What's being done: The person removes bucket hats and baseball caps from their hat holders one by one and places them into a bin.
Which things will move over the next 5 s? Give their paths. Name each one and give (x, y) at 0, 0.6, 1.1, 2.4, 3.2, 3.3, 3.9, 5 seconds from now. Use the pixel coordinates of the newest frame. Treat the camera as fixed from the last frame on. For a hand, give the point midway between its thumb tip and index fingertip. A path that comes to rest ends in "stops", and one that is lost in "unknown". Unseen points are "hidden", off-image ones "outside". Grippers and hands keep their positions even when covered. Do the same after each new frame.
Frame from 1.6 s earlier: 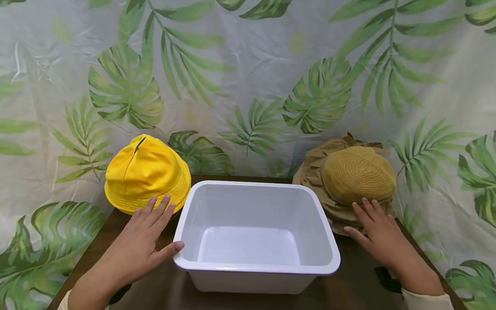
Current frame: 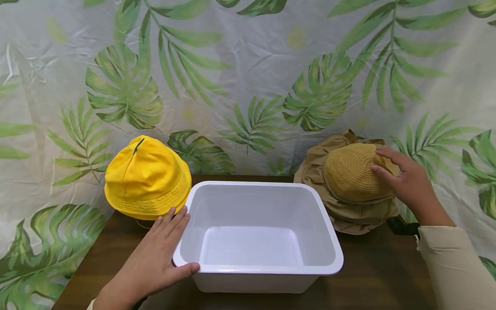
right hand: (374, 159) (369, 156) (367, 157) (367, 156) (372, 151) (374, 149) (377, 147) (375, 151)

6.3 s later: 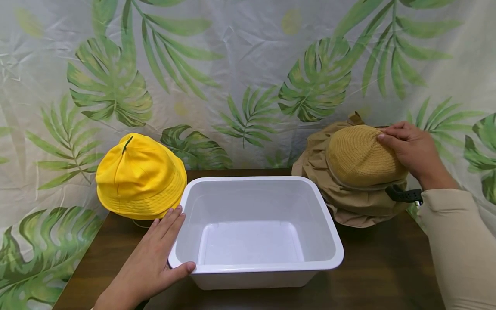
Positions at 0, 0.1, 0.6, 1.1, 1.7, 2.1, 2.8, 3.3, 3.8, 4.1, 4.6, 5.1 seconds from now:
right hand: (380, 134) (379, 134) (371, 141) (363, 144) (363, 143) (366, 141) (366, 137) (366, 135) (369, 132) (371, 139) (365, 149) (367, 144)

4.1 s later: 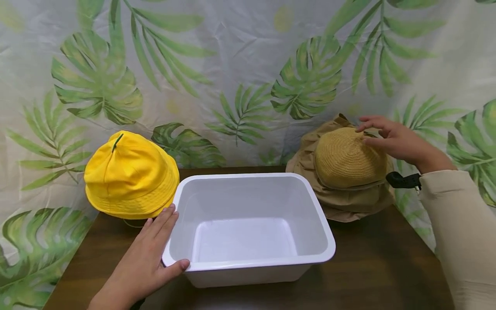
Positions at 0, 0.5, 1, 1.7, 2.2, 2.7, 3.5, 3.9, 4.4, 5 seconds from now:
straw hat with khaki brim: (343, 167) (343, 167) (344, 166) (350, 156) (349, 146) (341, 146) (312, 139) (280, 155) (265, 178) (255, 188)
right hand: (361, 136) (355, 145) (358, 140) (370, 123) (374, 113) (365, 107) (332, 95) (295, 114) (270, 143) (254, 179)

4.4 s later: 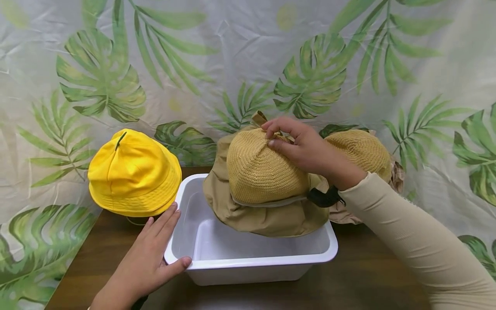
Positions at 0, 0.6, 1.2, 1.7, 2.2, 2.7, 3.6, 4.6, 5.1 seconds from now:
straw hat with khaki brim: (266, 177) (256, 187) (242, 195) (242, 203) (240, 213) (240, 214) (239, 223) stops
right hand: (272, 143) (255, 178) (248, 202) (252, 221) (254, 223) (238, 186) (232, 214) (275, 168) (327, 144)

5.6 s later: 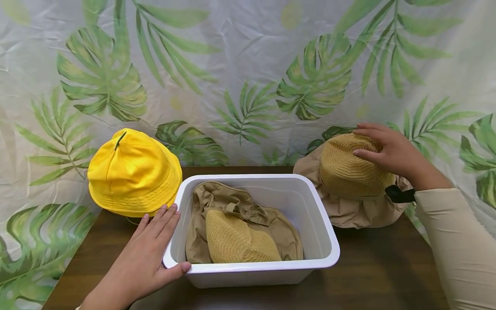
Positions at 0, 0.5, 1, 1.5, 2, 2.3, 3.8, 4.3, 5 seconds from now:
straw hat with pinkish beige brim: (353, 176) (353, 176) (353, 176) (353, 175) (353, 176) (353, 174) (361, 155) (366, 149) (372, 148)
right hand: (355, 144) (359, 144) (359, 148) (360, 147) (364, 143) (366, 138) (385, 102) (393, 94) (405, 92)

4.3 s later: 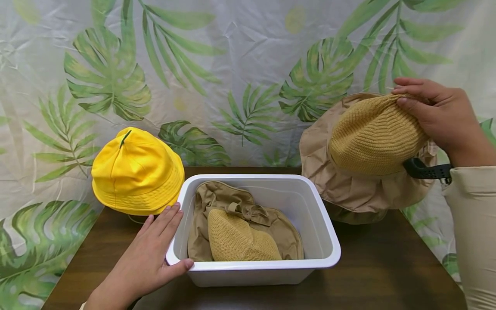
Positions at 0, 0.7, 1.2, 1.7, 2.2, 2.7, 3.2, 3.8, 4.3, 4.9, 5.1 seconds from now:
straw hat with pinkish beige brim: (370, 148) (377, 147) (380, 148) (386, 151) (377, 150) (366, 143) (357, 136) (290, 165) (255, 179) (248, 193) (246, 198)
right hand: (396, 97) (407, 95) (412, 96) (423, 94) (416, 94) (395, 89) (382, 87) (319, 109) (276, 132) (265, 153) (262, 163)

